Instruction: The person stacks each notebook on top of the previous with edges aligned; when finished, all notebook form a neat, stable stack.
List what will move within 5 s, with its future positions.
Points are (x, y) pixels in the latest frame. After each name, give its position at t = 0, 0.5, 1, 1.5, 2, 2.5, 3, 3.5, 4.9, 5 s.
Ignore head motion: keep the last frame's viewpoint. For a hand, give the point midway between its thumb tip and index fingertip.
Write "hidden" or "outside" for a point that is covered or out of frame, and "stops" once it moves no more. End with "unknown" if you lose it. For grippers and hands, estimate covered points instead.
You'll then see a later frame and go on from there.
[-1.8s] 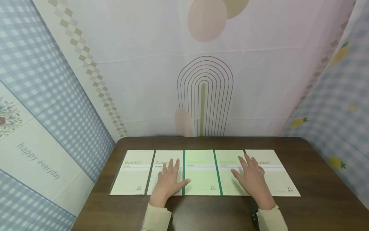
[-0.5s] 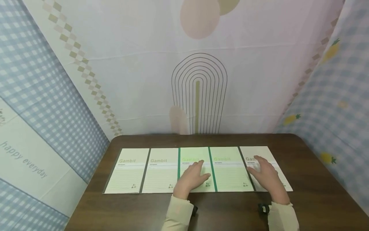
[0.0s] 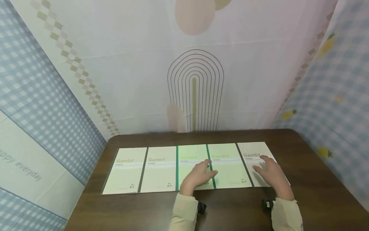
left hand: (215, 165) (227, 161) (242, 162) (250, 166) (250, 169) (253, 171) (253, 170) (252, 171) (259, 169) (259, 168)
right hand: (259, 161) (270, 165) (274, 169) (274, 172) (273, 173) (276, 173) unknown

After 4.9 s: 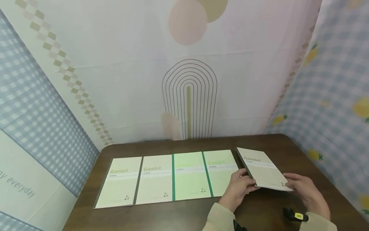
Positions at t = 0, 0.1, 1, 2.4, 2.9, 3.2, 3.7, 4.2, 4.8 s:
beige notebook with gray spine: (263, 169) (263, 168) (255, 162) (234, 157) (224, 157) (217, 157) (207, 159) (199, 162) (192, 168)
left hand: (255, 174) (255, 173) (244, 169) (220, 167) (209, 168) (203, 168) (193, 171) (185, 175) (177, 181)
right hand: (285, 179) (286, 178) (277, 171) (254, 166) (243, 167) (236, 167) (227, 170) (219, 171) (211, 177)

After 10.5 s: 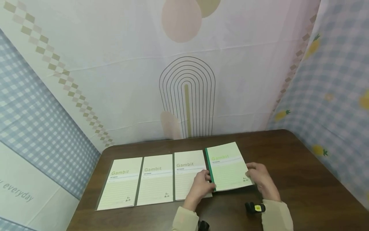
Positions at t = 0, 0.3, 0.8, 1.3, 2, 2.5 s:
green notebook with green spine: (227, 166) (226, 166) (229, 164) (226, 163) (215, 161) (203, 163)
left hand: (215, 179) (215, 180) (215, 175) (211, 171) (199, 171) (187, 173)
right hand: (248, 169) (248, 167) (250, 165) (247, 165) (236, 164) (224, 167)

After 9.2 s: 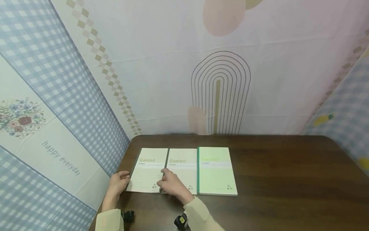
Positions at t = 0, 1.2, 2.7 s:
cream notebook with gray spine: (148, 169) (145, 168) (158, 162)
left hand: (130, 175) (127, 175) (141, 171)
right hand: (161, 176) (160, 176) (176, 168)

